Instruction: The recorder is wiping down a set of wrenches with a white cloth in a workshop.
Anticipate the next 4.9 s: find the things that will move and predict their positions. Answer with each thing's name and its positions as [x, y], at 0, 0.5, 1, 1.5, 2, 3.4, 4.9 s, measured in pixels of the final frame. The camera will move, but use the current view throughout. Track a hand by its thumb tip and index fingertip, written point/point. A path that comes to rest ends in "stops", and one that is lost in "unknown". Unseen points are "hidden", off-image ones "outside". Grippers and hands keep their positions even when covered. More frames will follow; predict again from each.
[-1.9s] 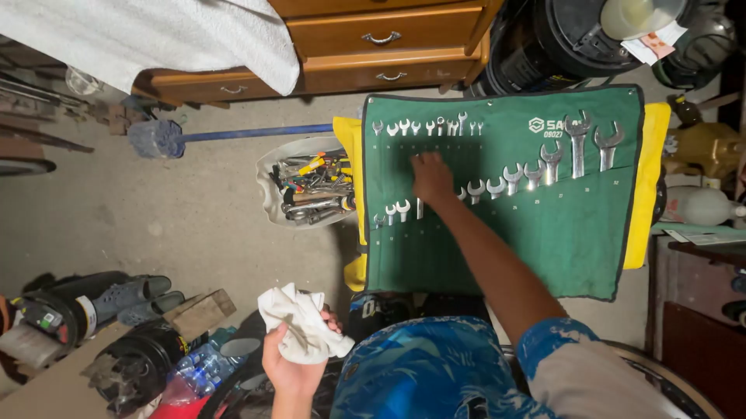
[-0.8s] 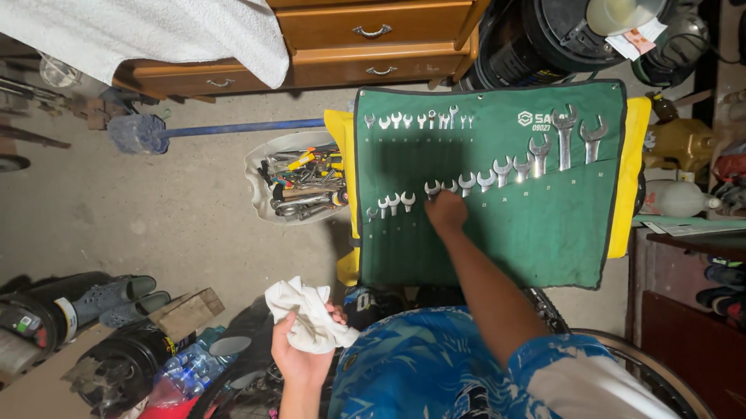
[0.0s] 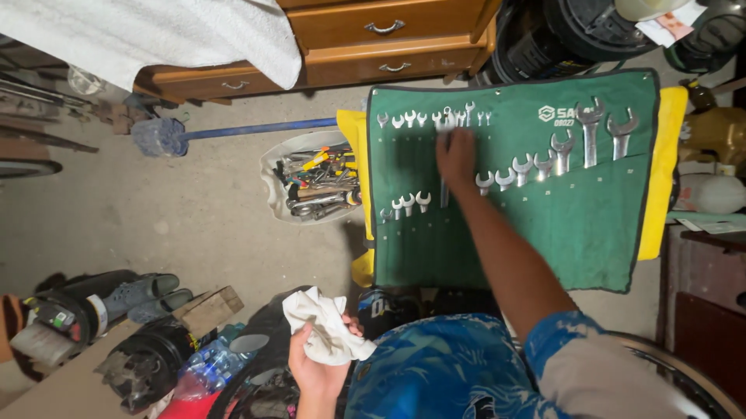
white cloth: [325, 327] [333, 312] [399, 266] [520, 294] [549, 289] [524, 287] [504, 274]
silver combination wrench: [445, 169] [462, 164] [555, 261] [540, 278] [539, 277] [501, 250] [525, 308]
left hand: [304, 327]/[333, 308] [317, 321]/[326, 286] [379, 303]/[395, 258] [454, 275]/[527, 260] [504, 240]/[558, 266] [484, 248]/[533, 264] [470, 245]/[509, 256]
right hand: [441, 134]/[448, 136] [487, 147]/[486, 146] [570, 332]/[557, 309] [557, 346]/[541, 327] [556, 324]/[541, 329] [520, 283]/[514, 293] [555, 347]/[553, 358]

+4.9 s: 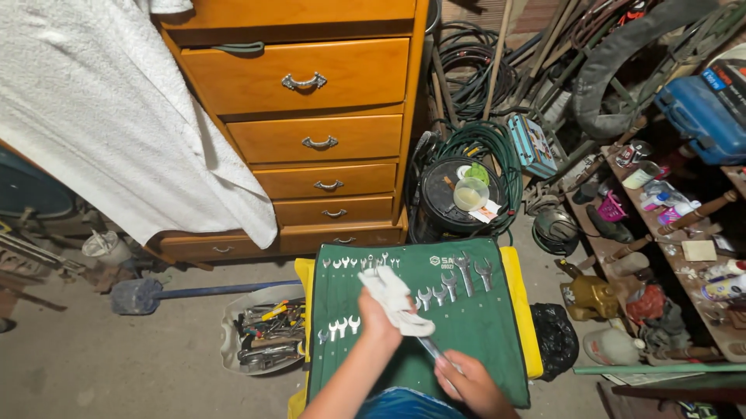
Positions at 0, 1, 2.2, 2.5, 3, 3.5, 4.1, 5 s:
white cloth: [395, 299] [387, 298] [385, 280] [412, 298] [416, 305] [419, 309] [420, 352] [406, 287]
silver combination wrench: [414, 328] [418, 331] [418, 314] [406, 299] [401, 292] [404, 294] [439, 332] [433, 289]
left hand: [374, 281]/[395, 283] [364, 283]/[386, 280] [382, 253]/[382, 258] [407, 268]/[404, 270] [412, 274]/[409, 279] [421, 282]/[416, 282] [444, 362]/[443, 354] [368, 271]/[407, 261]
right hand: [440, 362]/[443, 376] [452, 371]/[449, 355] [461, 361]/[454, 341] [444, 350]/[442, 337] [439, 341]/[427, 344] [437, 343]/[426, 351] [462, 313]/[459, 292] [454, 336]/[451, 335]

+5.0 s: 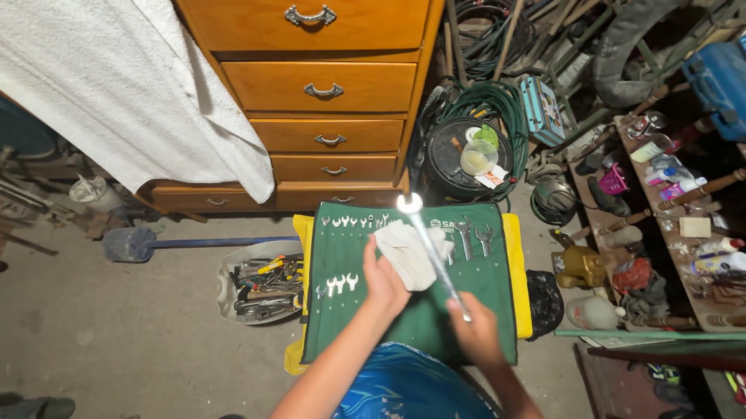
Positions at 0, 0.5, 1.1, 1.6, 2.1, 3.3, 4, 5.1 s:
white cloth: [408, 254] [403, 250] [417, 266] [412, 257] [416, 259] [426, 278] [409, 283] [416, 296]
silver combination wrench: [435, 256] [418, 282] [414, 261] [410, 262] [408, 260] [416, 260] [407, 272] [473, 314]
left hand: [370, 236]/[410, 227] [370, 236]/[398, 224] [382, 237]/[413, 243] [379, 235]/[408, 235] [411, 232]/[414, 235] [425, 259]/[426, 255] [429, 269]/[426, 272] [421, 311]/[423, 294]
right hand: [452, 303]/[450, 301] [433, 316]/[429, 313] [436, 300]/[432, 318] [431, 300]/[431, 321] [431, 312]/[436, 308] [432, 309]/[426, 323] [465, 292]/[448, 288] [524, 330]/[516, 325]

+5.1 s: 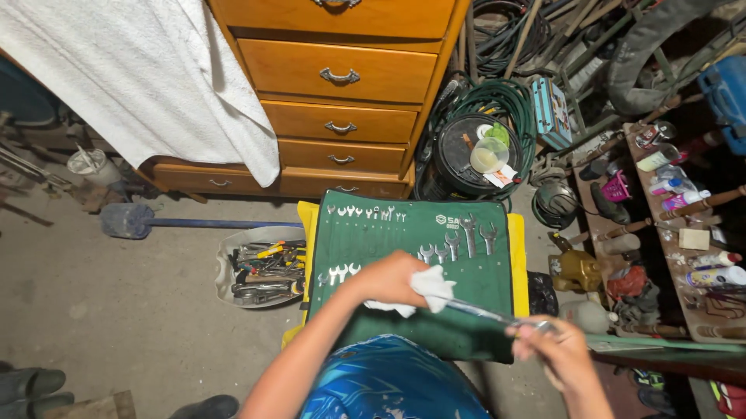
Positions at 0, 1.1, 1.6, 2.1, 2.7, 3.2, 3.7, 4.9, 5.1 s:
white cloth: [424, 291] [377, 245] [385, 245] [396, 230] [398, 247] [392, 242] [394, 248] [281, 300] [264, 317]
silver combination wrench: [478, 312] [415, 298] [413, 301] [434, 277] [426, 291] [419, 289] [418, 290] [417, 255] [413, 253]
left hand: [428, 306]/[431, 289] [345, 229]/[367, 211] [358, 224]/[382, 219] [357, 220]/[385, 203] [376, 218]/[396, 223] [375, 216]/[391, 222] [372, 221]/[390, 228] [252, 288]/[262, 290] [233, 313]/[246, 308]
right hand: [527, 331]/[519, 325] [444, 337]/[447, 336] [447, 336]/[447, 353] [460, 317]/[464, 320] [447, 328]/[449, 335] [443, 315]/[444, 338] [446, 320]/[451, 345] [436, 258]/[444, 257] [432, 246]/[432, 245]

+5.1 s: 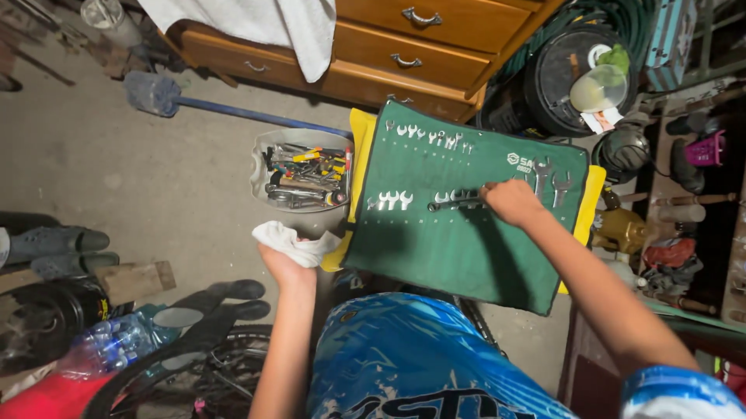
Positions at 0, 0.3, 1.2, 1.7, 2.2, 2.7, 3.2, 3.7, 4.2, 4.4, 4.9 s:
white cloth: [296, 243] [287, 256] [298, 250] [306, 246] [314, 243] [316, 250] [316, 254] [328, 228] [402, 184] [442, 201] [504, 224]
silver combination wrench: [464, 201] [454, 188] [437, 168] [422, 193] [419, 193] [408, 202] stops
silver combination wrench: [441, 198] [441, 198] [441, 198] [441, 198] [441, 198] [437, 200] [449, 182] [475, 143] [478, 294] [517, 304] [528, 292]
left hand: [264, 233]/[278, 231] [257, 245]/[270, 243] [274, 233]/[287, 231] [282, 230]/[295, 226] [290, 226]/[305, 222] [293, 232]/[306, 230] [293, 236]/[308, 231] [313, 212]/[322, 209] [389, 204]/[400, 169] [439, 217]/[447, 180] [457, 209]/[507, 187]
right hand: [490, 199]/[489, 197] [479, 181]/[474, 182] [447, 134]/[443, 124] [422, 174]/[429, 163] [420, 203]/[424, 195] [432, 200]/[441, 203] [448, 166]/[459, 170] [493, 112]/[493, 109] [499, 258]/[494, 252] [531, 295]/[521, 285] [550, 324]/[513, 314]

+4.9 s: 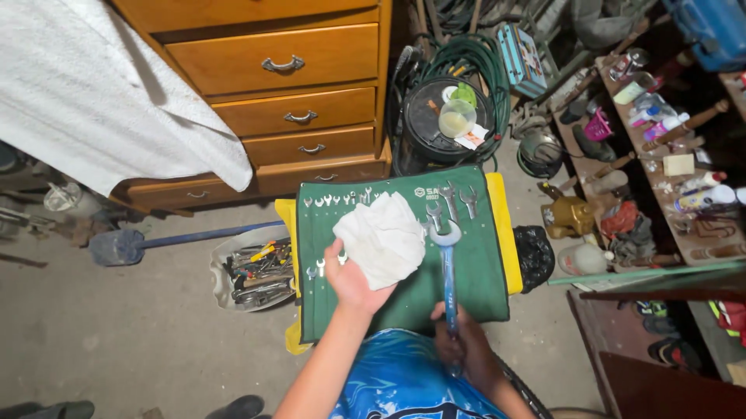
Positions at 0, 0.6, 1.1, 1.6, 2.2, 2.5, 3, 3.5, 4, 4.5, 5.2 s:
white cloth: [381, 240] [402, 245] [396, 256] [400, 257] [388, 253] [386, 246] [386, 244] [389, 244] [384, 240] [395, 242] [362, 231]
silver combination wrench: [449, 293] [401, 247] [385, 243] [387, 244] [379, 251] [383, 251] [389, 252] [387, 252] [388, 250] [396, 248] [396, 267]
left hand: [337, 240]/[376, 212] [405, 237]/[411, 237] [393, 228]/[389, 230] [397, 230]/[390, 229] [386, 225]/[382, 231] [388, 223]/[383, 226] [393, 223]/[388, 224] [395, 221]/[382, 220] [386, 217]/[379, 218] [398, 221]/[386, 215] [344, 199]/[350, 198]
right hand: [462, 312]/[436, 316] [416, 294]/[425, 273] [423, 295]/[421, 286] [423, 296]/[423, 283] [424, 289]/[417, 304] [431, 292]/[421, 304] [425, 296]/[417, 302] [424, 298]/[429, 286] [436, 290]/[424, 304] [436, 296]/[427, 312] [446, 318]/[454, 315]

